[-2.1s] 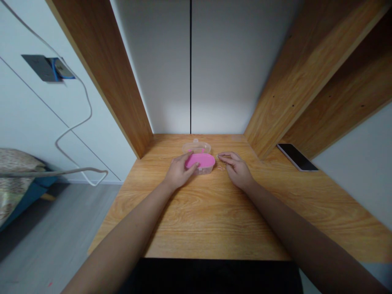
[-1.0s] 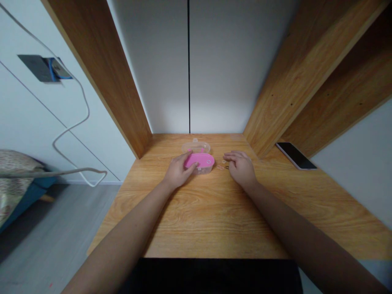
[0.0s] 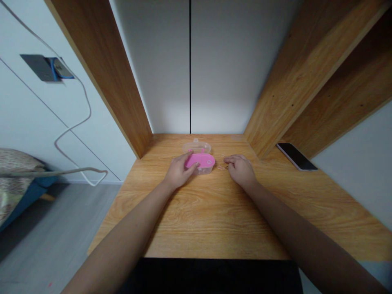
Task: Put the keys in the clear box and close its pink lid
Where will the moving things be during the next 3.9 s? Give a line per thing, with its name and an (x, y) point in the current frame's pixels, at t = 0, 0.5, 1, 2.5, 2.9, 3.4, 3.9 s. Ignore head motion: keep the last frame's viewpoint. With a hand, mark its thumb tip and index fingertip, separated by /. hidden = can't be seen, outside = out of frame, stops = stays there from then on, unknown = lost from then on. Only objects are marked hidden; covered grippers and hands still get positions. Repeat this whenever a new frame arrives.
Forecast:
right hand: (231, 164)/(223, 162) (230, 163)/(222, 156) (228, 162)/(222, 156) (221, 162)/(222, 162) stops

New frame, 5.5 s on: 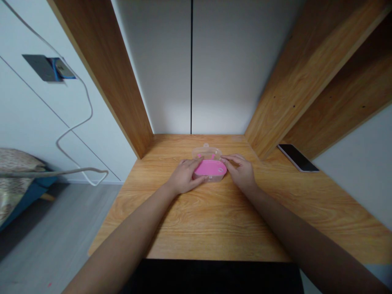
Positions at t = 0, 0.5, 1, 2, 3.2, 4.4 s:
small silver ring: (222, 158) (223, 158) (225, 161) (226, 165) (221, 161) (217, 165)
right hand: (223, 160)/(220, 159) (224, 159)/(220, 159) (230, 162)/(227, 159) (228, 164)/(228, 164) (223, 161)/(221, 160) (222, 167)/(218, 168)

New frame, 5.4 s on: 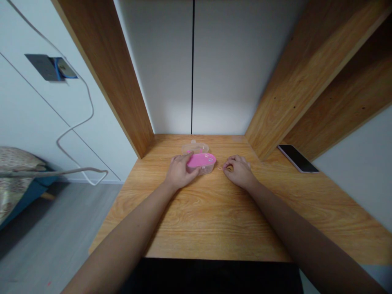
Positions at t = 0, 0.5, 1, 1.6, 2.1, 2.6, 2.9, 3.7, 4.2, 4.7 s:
clear plastic box with pink tray and hinged lid: (201, 162) (201, 162) (202, 162) (204, 163) (206, 166) stops
small silver ring: (224, 168) (223, 167) (220, 168) (223, 159) (213, 166) (213, 166) (213, 166) (213, 170) stops
left hand: (200, 168)/(194, 154) (201, 168)/(194, 154) (201, 169)/(195, 154) (202, 172)/(198, 155) (205, 176)/(203, 158) stops
right hand: (225, 169)/(225, 169) (223, 165)/(223, 166) (220, 167)/(221, 167) (225, 160)/(224, 161) (215, 169)/(212, 168) (215, 168)/(212, 167) (216, 168)/(212, 168) (233, 162)/(224, 157) (231, 168)/(228, 166) (227, 167)/(227, 167)

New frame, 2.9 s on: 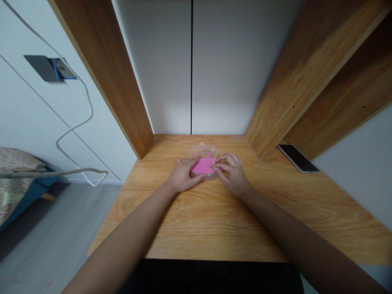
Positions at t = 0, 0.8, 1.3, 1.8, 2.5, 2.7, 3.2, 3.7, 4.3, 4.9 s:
small black ring: hidden (228, 169) (226, 167) (226, 166) (226, 166) (226, 165) (225, 167) (225, 166) (225, 163) (224, 158)
right hand: (215, 168)/(211, 168) (232, 162)/(224, 157) (230, 168)/(228, 165) (227, 167)/(226, 167) (225, 164)/(224, 164) (225, 164)/(225, 164) (224, 168)/(224, 168) (224, 166)/(223, 166) (225, 164)/(224, 164) (226, 160)/(226, 160)

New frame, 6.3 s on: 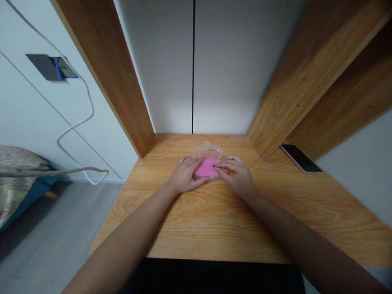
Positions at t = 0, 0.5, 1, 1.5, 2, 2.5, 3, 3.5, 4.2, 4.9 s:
left hand: (209, 180)/(207, 159) (208, 180)/(207, 159) (207, 177)/(202, 156) (207, 177)/(193, 145) (207, 177)/(191, 144) (207, 178)/(196, 148) (205, 176)/(195, 155) (206, 175)/(204, 156) stops
right hand: (217, 168)/(215, 167) (222, 166)/(217, 163) (220, 164)/(222, 150) (219, 167)/(225, 147) (222, 165)/(229, 145) (222, 165)/(229, 145) (216, 176)/(220, 156) (216, 175)/(217, 159) (215, 175)/(212, 162) (212, 176)/(211, 162)

